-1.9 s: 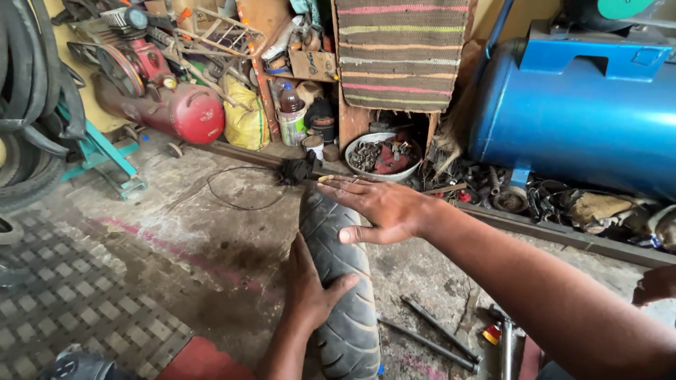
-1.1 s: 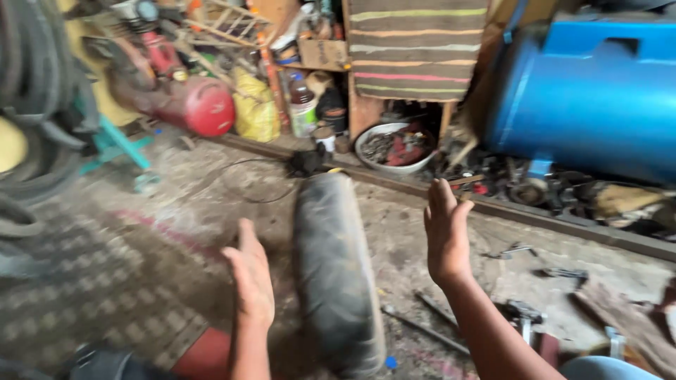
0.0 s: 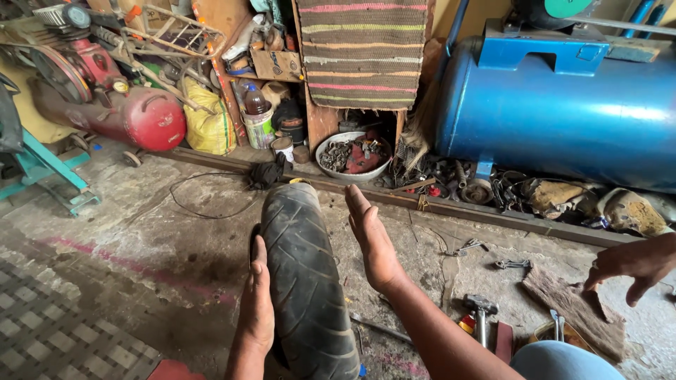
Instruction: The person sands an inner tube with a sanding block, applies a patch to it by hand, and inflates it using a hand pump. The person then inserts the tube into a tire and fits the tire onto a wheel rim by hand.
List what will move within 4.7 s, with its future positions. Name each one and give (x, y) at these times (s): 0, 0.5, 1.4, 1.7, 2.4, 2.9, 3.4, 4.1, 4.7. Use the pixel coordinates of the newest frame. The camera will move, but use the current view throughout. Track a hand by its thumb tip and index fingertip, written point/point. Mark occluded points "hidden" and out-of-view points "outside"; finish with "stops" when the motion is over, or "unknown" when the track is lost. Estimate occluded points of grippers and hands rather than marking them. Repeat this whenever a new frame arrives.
motorcycle wheel with tire: (306, 283) (313, 286) (295, 286) (301, 286) (300, 287) (296, 293) (281, 307) (273, 310) (266, 309)
left hand: (252, 259)/(257, 235) (279, 261)/(261, 236) (287, 296)/(231, 232) (291, 283)/(239, 233) (288, 287)/(237, 239) (276, 332)/(218, 276) (240, 371)/(172, 310) (227, 343)/(185, 281) (226, 331)/(182, 272)
right hand: (373, 207)/(353, 187) (367, 224)/(355, 177) (403, 195)/(342, 193) (352, 299)/(361, 298) (357, 281)/(346, 289) (346, 239)/(308, 241) outside/(228, 331) (311, 243)/(279, 231) outside

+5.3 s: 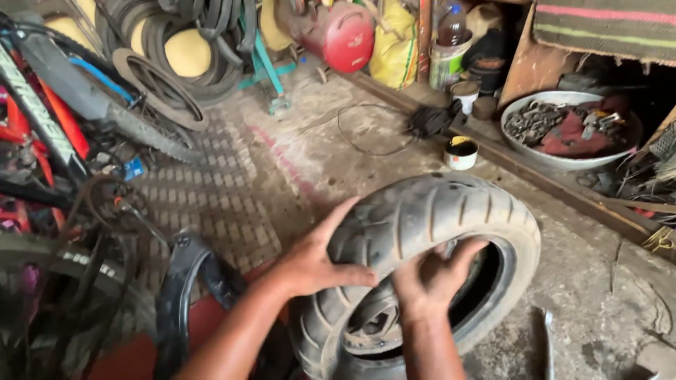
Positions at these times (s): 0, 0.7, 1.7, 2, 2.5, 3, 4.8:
motorcycle wheel with tire: (414, 283) (415, 290) (420, 260) (456, 285) (443, 337) (434, 343) hidden
left hand: (370, 284)/(355, 197) (381, 278)/(366, 197) (414, 242)/(361, 179) (458, 312)/(423, 210) outside/(406, 293) unknown
right hand: (489, 242)/(436, 202) (347, 327)/(334, 304) (634, 268)/(659, 277) (672, 211)/(659, 175) (523, 277)/(472, 260) (504, 279)/(461, 262) unknown

